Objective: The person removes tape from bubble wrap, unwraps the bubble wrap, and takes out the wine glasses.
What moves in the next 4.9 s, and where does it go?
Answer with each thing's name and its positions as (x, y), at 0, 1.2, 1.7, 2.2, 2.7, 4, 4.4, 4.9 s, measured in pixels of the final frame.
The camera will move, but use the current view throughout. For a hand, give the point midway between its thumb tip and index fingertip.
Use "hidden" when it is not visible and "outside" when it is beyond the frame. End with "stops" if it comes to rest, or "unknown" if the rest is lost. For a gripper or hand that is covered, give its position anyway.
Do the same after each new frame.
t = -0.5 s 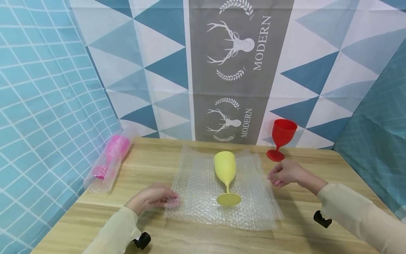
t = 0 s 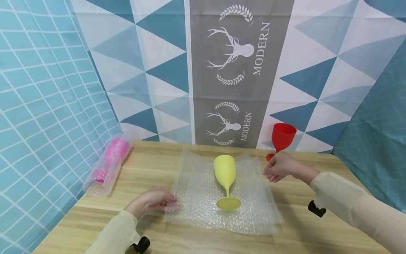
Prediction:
yellow plastic wine glass: (226, 179) (226, 179) (226, 179) (226, 179) (226, 179) (215, 180) stops
right hand: (262, 175) (241, 165) (234, 162) (232, 161) (229, 163) (209, 168) (207, 168) (210, 166)

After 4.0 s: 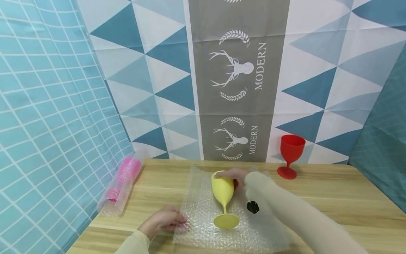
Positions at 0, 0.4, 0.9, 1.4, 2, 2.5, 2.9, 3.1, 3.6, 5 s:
yellow plastic wine glass: (223, 194) (223, 195) (225, 194) (227, 195) (231, 199) (233, 200) (236, 201) (240, 203) (249, 192) (293, 162)
right hand: (217, 181) (215, 182) (217, 180) (219, 181) (225, 182) (228, 182) (231, 184) (234, 185) (247, 174) (294, 146)

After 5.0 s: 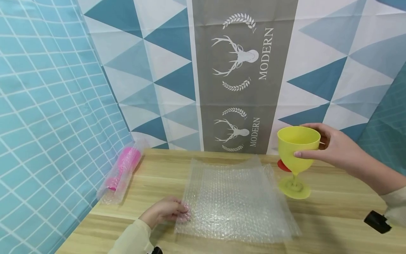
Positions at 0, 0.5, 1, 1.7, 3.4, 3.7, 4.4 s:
yellow plastic wine glass: (297, 157) (314, 148) (330, 147) (328, 149) (324, 154) stops
right hand: (299, 140) (317, 132) (337, 132) (338, 137) (335, 160) (318, 173) (282, 198)

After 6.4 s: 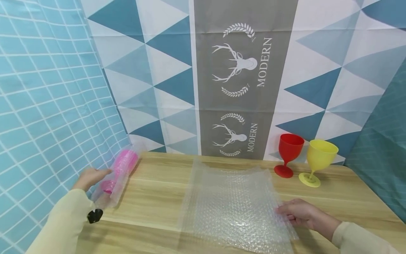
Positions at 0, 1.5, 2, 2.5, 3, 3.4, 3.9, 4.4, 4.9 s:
pink wine glass in bubble wrap: (118, 174) hidden (132, 182) (149, 173) (168, 166) (188, 167) (207, 177) (220, 193) (226, 197)

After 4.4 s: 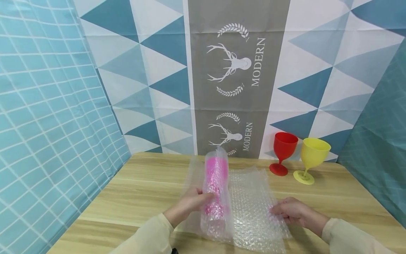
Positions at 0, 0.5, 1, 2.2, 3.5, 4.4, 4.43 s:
right hand: (269, 214) (269, 215) (270, 215) (270, 211) (241, 180) (221, 171) (220, 171)

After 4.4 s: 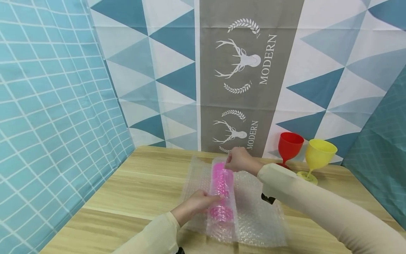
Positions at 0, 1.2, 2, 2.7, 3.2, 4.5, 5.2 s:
right hand: (225, 169) (222, 170) (227, 167) (228, 166) (229, 166) (236, 166) (237, 165)

